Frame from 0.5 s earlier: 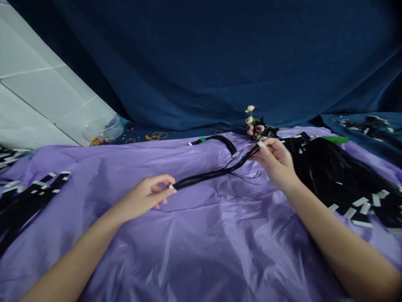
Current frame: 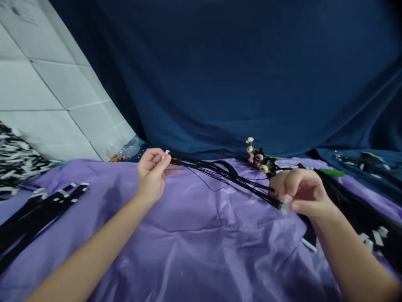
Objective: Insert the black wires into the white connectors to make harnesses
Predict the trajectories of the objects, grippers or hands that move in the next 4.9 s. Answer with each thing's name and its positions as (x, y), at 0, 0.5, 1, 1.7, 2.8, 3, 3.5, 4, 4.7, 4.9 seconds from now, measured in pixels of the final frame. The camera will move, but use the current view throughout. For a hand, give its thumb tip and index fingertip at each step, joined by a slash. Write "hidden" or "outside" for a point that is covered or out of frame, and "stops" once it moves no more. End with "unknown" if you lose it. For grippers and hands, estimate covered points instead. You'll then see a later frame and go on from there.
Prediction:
black wire harness with white connectors: (223, 174) (208, 124) (221, 133) (223, 161) (222, 166) (220, 167) (223, 163) (221, 147) (224, 155) (224, 156)
left hand: (171, 158)/(163, 157) (152, 108)/(144, 100) (161, 110)/(158, 103) (203, 130)/(200, 127) (206, 130)/(209, 129) (205, 130)/(208, 129) (214, 143)/(216, 145) (217, 134)/(218, 133) (220, 136)/(224, 131) (221, 139)/(226, 134)
right hand: (289, 208)/(293, 199) (280, 125)/(303, 109) (292, 126)/(347, 102) (239, 119)/(236, 135) (225, 121)/(224, 134) (225, 129)/(228, 130) (226, 135)/(221, 138) (225, 134)/(219, 124) (224, 134)/(225, 142) (225, 137)/(227, 146)

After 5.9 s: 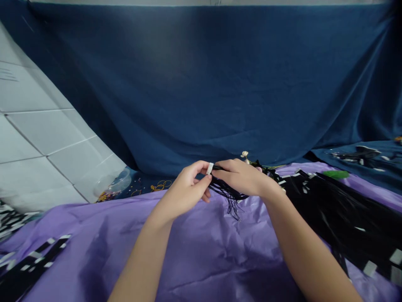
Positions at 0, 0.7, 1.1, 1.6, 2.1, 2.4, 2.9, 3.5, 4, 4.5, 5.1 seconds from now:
black wire harness with white connectors: (225, 186) (207, 154) (205, 151) (199, 147) (195, 151) (197, 151) (206, 157) (213, 157) (211, 145) (211, 145) (215, 146)
left hand: (215, 175)/(218, 172) (183, 151)/(187, 152) (182, 148)/(184, 149) (179, 146)/(180, 147) (177, 149)/(180, 148) (181, 148)/(180, 147) (182, 148)/(183, 149) (193, 150)/(194, 151) (201, 155)/(200, 160) (203, 154)/(205, 158) (211, 172)/(211, 160)
right hand: (213, 170)/(219, 181) (237, 141)/(235, 143) (225, 143)/(229, 135) (217, 157)/(219, 156) (175, 208)/(166, 213) (188, 206)/(188, 207) (228, 150)/(229, 160) (219, 151)/(226, 147) (210, 161)/(196, 154) (206, 163)/(192, 152) (202, 165)/(195, 159)

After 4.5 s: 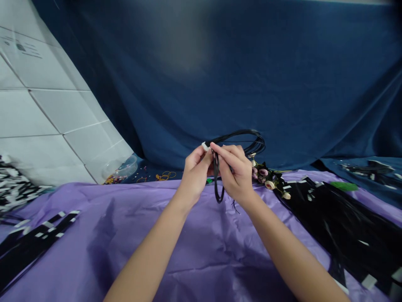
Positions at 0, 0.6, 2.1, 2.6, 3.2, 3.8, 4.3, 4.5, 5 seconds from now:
black wire harness with white connectors: (227, 140) (231, 141) (225, 157) (226, 158) (220, 158) (214, 157) (222, 165) (221, 166) (220, 169)
left hand: (218, 148)/(218, 152) (224, 166)/(224, 155) (212, 156)/(208, 150) (214, 159)/(211, 152) (214, 157)/(209, 151) (202, 154)/(198, 147) (214, 160)/(214, 156) (214, 163)/(214, 160) (215, 167)/(216, 166)
right hand: (220, 157)/(209, 145) (215, 159)/(210, 152) (240, 164)/(234, 161) (228, 170)/(225, 177) (224, 159)/(227, 165) (295, 145)/(283, 137) (250, 159)/(239, 150) (235, 155)/(230, 155) (240, 159)/(238, 161)

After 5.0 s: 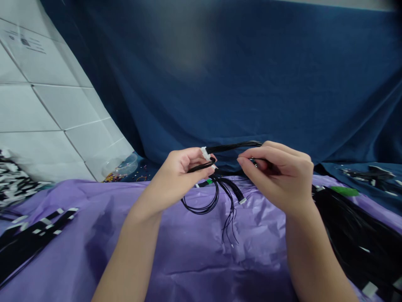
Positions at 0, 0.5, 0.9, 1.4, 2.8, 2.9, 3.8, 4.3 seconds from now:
left hand: (219, 169)/(219, 167) (219, 168)/(220, 165) (221, 169)/(221, 166) (220, 173)/(217, 177) (213, 161)/(211, 157) (214, 162)/(211, 158) (217, 162)/(213, 157) (217, 162)/(214, 157)
right hand: (244, 161)/(242, 163) (244, 160)/(243, 163) (244, 160)/(242, 162) (232, 163)/(230, 164) (226, 183)/(227, 180) (227, 181)/(227, 180) (229, 173)/(228, 179) (227, 168)/(229, 175)

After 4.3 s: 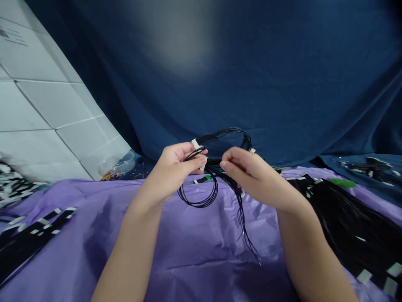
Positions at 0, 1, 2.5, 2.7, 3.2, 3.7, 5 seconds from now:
black wire harness with white connectors: (217, 163) (217, 162) (220, 168) (220, 168) (221, 170) (224, 173) (225, 164)
left hand: (212, 157)/(209, 152) (206, 156)/(204, 150) (216, 163)/(216, 161) (216, 163)/(216, 161) (217, 165)/(218, 163) (221, 170)/(224, 172) (214, 159)/(214, 149)
right hand: (222, 163)/(225, 170) (355, 107)/(312, 106) (240, 151)/(238, 155) (240, 152)/(238, 157) (235, 153)/(229, 156) (232, 154)/(226, 158) (234, 179)/(231, 181)

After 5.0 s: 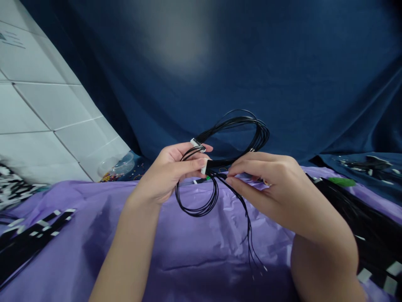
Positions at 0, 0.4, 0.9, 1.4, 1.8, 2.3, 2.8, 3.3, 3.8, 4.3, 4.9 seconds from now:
black wire harness with white connectors: (223, 164) (222, 165) (216, 161) (216, 159) (216, 163) (218, 168) (218, 171) (219, 173) (219, 174) (219, 175) (219, 179)
left hand: (212, 160)/(212, 149) (214, 161)/(215, 150) (208, 156)/(207, 147) (207, 155)/(205, 147) (208, 156)/(207, 148) (211, 162)/(212, 155) (211, 166)/(214, 165) (212, 168)/(211, 172) (212, 168)/(212, 171) (214, 171)/(217, 171) (217, 174)/(225, 163)
right hand: (232, 180)/(229, 182) (233, 177)/(230, 182) (244, 147)/(240, 154) (302, 129)/(299, 107) (325, 104)/(303, 110) (238, 157)/(232, 163) (241, 160)/(234, 167) (241, 160)/(234, 166) (241, 160)/(233, 166) (241, 160)/(235, 165) (233, 161)/(227, 163)

